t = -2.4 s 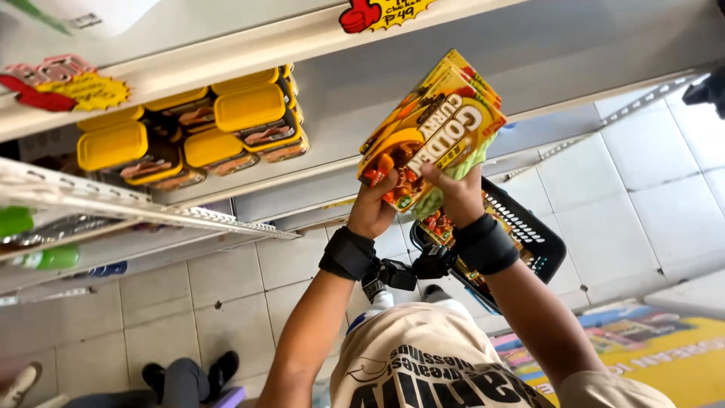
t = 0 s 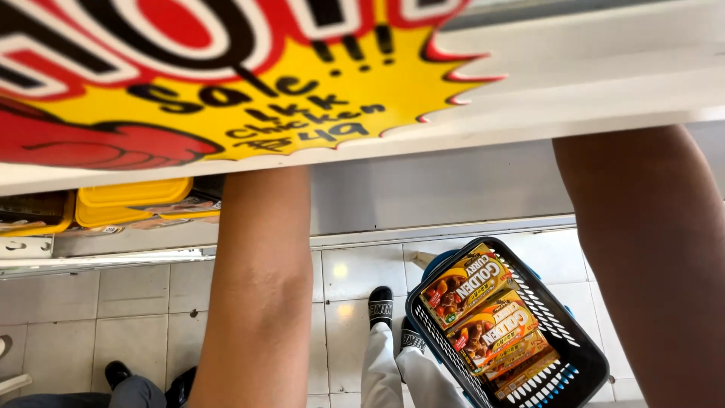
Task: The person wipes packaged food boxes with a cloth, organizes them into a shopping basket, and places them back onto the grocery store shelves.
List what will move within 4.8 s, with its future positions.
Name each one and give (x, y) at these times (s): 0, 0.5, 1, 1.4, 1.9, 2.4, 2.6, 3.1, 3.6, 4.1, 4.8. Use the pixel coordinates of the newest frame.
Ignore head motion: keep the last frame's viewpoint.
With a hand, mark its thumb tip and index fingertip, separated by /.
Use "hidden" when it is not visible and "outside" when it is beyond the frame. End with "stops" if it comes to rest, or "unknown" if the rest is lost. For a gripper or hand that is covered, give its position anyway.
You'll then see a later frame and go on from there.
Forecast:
green cleaning cloth: hidden hidden (549, 209) (522, 367) outside outside outside outside outside outside outside
stack of orange-yellow Golden Curry boxes: (494, 334) (494, 334) (494, 334) (494, 334) (494, 334) (494, 334) (494, 334) (494, 334) (494, 334) (494, 334) (503, 321)
left hand: (314, 166)/(299, 137) (351, 64)/(339, 42) (491, 225)/(466, 157) (481, 355)/(488, 322) outside outside outside outside outside (519, 363)/(498, 330) (486, 336)/(490, 292)

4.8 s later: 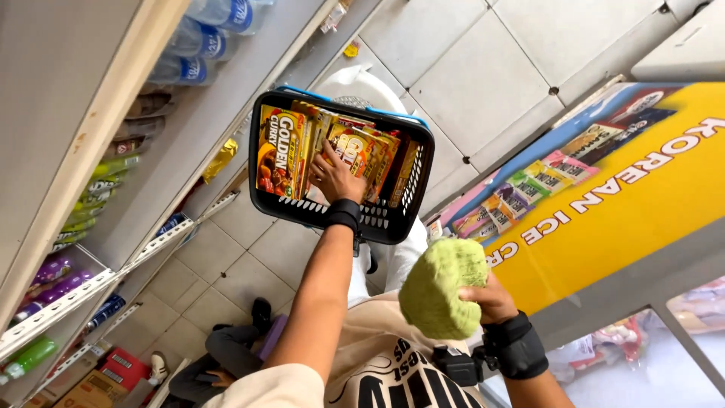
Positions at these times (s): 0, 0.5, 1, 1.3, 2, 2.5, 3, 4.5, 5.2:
green cleaning cloth: (444, 287) (471, 266) (465, 247) (405, 186) (386, 145) (356, 181) (289, 254) (227, 372) (40, 338)
stack of orange-yellow Golden Curry boxes: (355, 155) (366, 159) (358, 154) (354, 156) (350, 167) (334, 297) (306, 370) outside (120, 404)
left hand: (356, 176)/(322, 141) (375, 181)/(338, 148) (366, 175)/(330, 140) (365, 159)/(325, 138) (348, 156)/(344, 143) (306, 281)/(318, 251) (291, 377)/(310, 338) outside/(108, 397) outside/(66, 405)
right hand: (472, 292)/(457, 257) (530, 282)/(480, 252) (484, 261)/(471, 235) (407, 194)/(402, 184) (376, 147)/(370, 143) (364, 204)/(353, 167) (311, 264)/(296, 263) (267, 407)/(220, 366) (109, 377)/(69, 328)

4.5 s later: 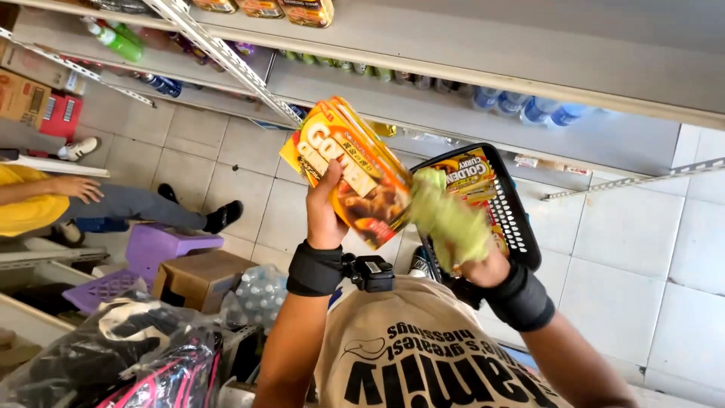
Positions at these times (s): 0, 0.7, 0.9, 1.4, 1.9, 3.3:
green cleaning cloth: (449, 219) (429, 107) (394, 99) (327, 122) (456, 100) (518, 13)
stack of orange-yellow Golden Curry boxes: (349, 172) (360, 162) (317, 140) (285, 108) (360, 104) (443, 18)
left hand: (335, 167)/(354, 151) (297, 167)/(314, 123) (286, 148)/(295, 129) (263, 121)/(269, 99) (315, 115)/(325, 67) outside
right hand: (449, 255)/(431, 213) (406, 151)/(413, 114) (378, 112)/(387, 92) (319, 150)/(315, 117) (405, 124)/(431, 96) outside

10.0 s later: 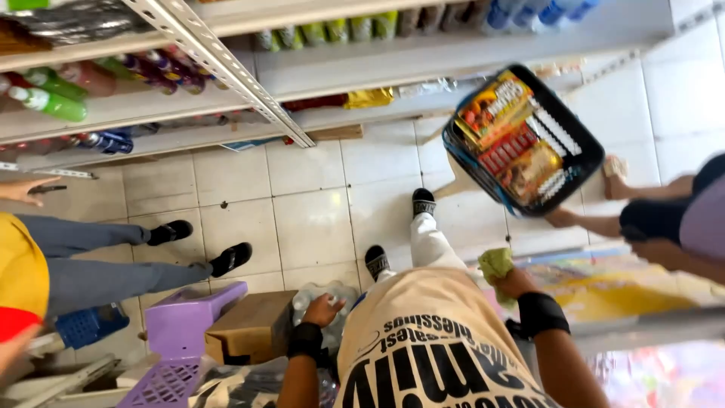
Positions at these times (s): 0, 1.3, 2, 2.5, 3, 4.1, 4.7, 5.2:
green cleaning cloth: (496, 270) (478, 191) (540, 159) (508, 152) (512, 121) (522, 134) (555, 113) (405, 172)
yellow Golden Curry box: (494, 107) (494, 107) (494, 107) (494, 107) (500, 92) (507, 113) (484, 167) (434, 241)
left hand: (345, 298)/(331, 293) (394, 237)/(387, 223) (387, 214)/(375, 206) (437, 191)/(425, 183) (483, 107)/(474, 81) (446, 154)/(436, 147) (480, 158)/(479, 146) (364, 204)/(392, 171)
right hand: (489, 278)/(499, 272) (501, 186)/(486, 178) (541, 149)/(530, 154) (518, 126)/(517, 144) (531, 89)/(505, 103) (518, 110)/(522, 114) (544, 127)/(542, 127) (417, 234)/(403, 207)

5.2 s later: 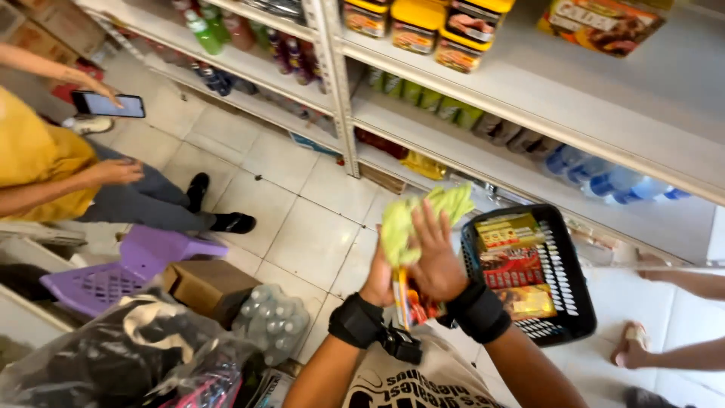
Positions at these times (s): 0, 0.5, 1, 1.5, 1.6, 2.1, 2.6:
green cleaning cloth: (417, 222) (342, 264) (356, 290) (373, 295) (370, 323) (399, 304) (382, 324)
yellow Golden Curry box: (406, 292) (330, 249) (343, 288) (340, 333) (344, 333) (354, 327) (344, 314)
left hand: (371, 227)/(408, 219) (288, 230)/(343, 218) (307, 262)/(363, 250) (345, 300)/(374, 289) (340, 292)/(374, 294) (364, 332)/(383, 303) (350, 316)/(358, 305)
right hand: (396, 275)/(398, 248) (319, 338)/(321, 298) (339, 310)/(354, 286) (349, 338)/(373, 306) (360, 331)/(389, 298) (403, 296)/(421, 303) (377, 329)/(404, 320)

